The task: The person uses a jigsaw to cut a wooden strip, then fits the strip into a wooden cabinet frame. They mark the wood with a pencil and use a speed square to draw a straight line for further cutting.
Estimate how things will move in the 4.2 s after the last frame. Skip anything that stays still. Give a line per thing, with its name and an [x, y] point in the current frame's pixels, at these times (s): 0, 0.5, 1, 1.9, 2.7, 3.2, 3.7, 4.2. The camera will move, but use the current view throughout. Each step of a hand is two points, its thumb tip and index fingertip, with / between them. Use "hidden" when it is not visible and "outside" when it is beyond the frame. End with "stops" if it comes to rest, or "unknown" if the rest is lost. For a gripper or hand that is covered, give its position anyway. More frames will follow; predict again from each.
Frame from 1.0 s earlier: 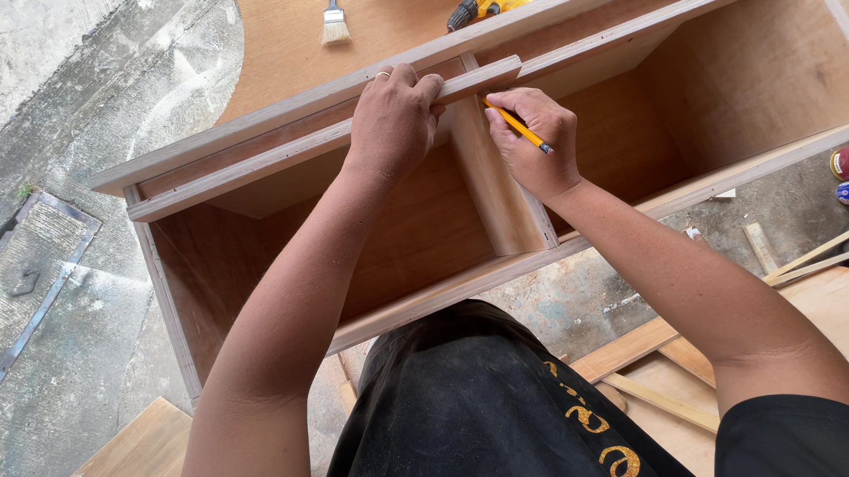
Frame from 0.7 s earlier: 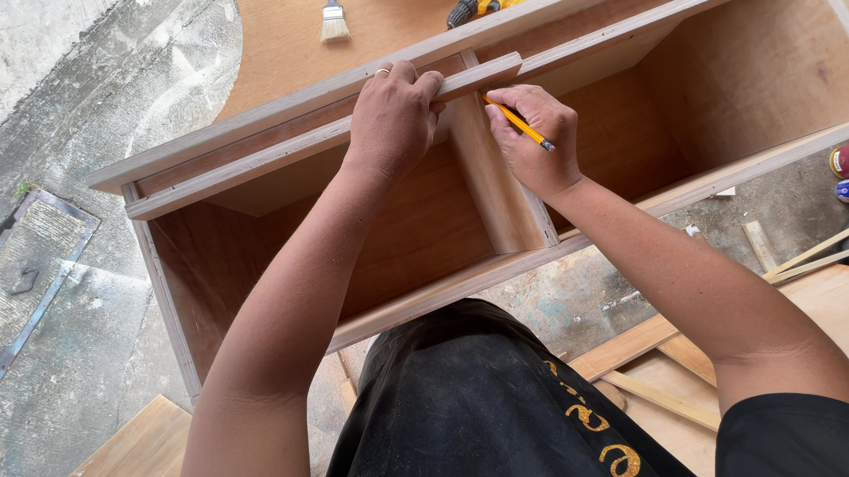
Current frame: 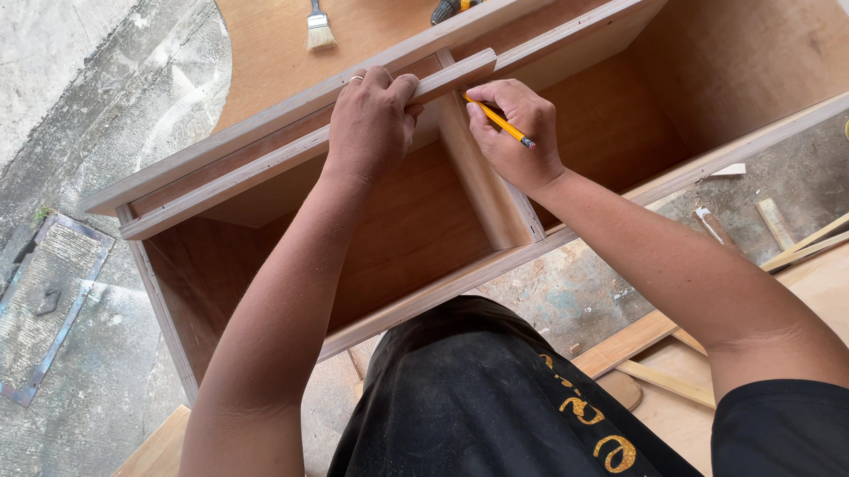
long wooden strip: [305, 146] [304, 146] [304, 147] [261, 285] [440, 125] [318, 370] outside outside
yellow pencil: [500, 121] [496, 119] [500, 119] [665, 252] [595, 77] [297, 254] outside hidden
left hand: [414, 107]/[407, 94] [414, 106]/[408, 93] [415, 106]/[408, 94] [442, 160]/[441, 138] [454, 137]/[443, 141] [345, 384]/[353, 385] outside outside
right hand: [476, 105]/[470, 98] [472, 106]/[466, 98] [471, 104]/[467, 96] [648, 205]/[614, 181] [572, 77]/[547, 71] [309, 305]/[239, 295] outside unknown

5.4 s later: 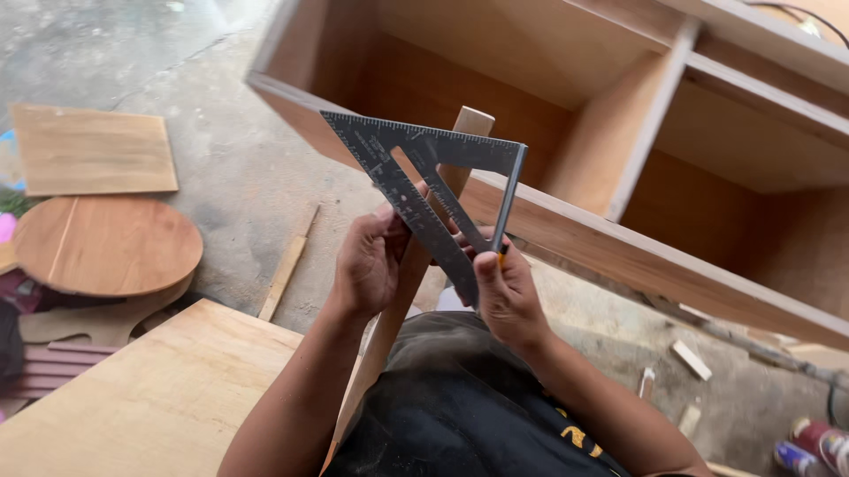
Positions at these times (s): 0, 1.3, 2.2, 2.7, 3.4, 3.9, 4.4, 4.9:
long wooden strip: [409, 281] [502, 355] [488, 347] [497, 348] [498, 345] [480, 343] [489, 352] [487, 352]
yellow pencil: [501, 260] [597, 302] [598, 291] [597, 282] [592, 279] [614, 267] [665, 237] [674, 240]
black triangular speed square: [438, 183] [501, 252] [501, 233] [504, 227] [503, 227] [487, 225] [504, 229] [503, 228]
left hand: [408, 212]/[444, 181] [556, 302]/[535, 252] [536, 274]/[520, 235] [553, 273]/[539, 234] [558, 273]/[541, 232] [523, 256]/[509, 223] [544, 261]/[527, 227] [545, 259]/[526, 224]
right hand: [487, 251]/[455, 245] [544, 303]/[549, 246] [546, 289]/[541, 251] [547, 282]/[544, 242] [543, 279]/[542, 232] [579, 264]/[565, 222] [625, 234]/[622, 211] [637, 231]/[626, 220]

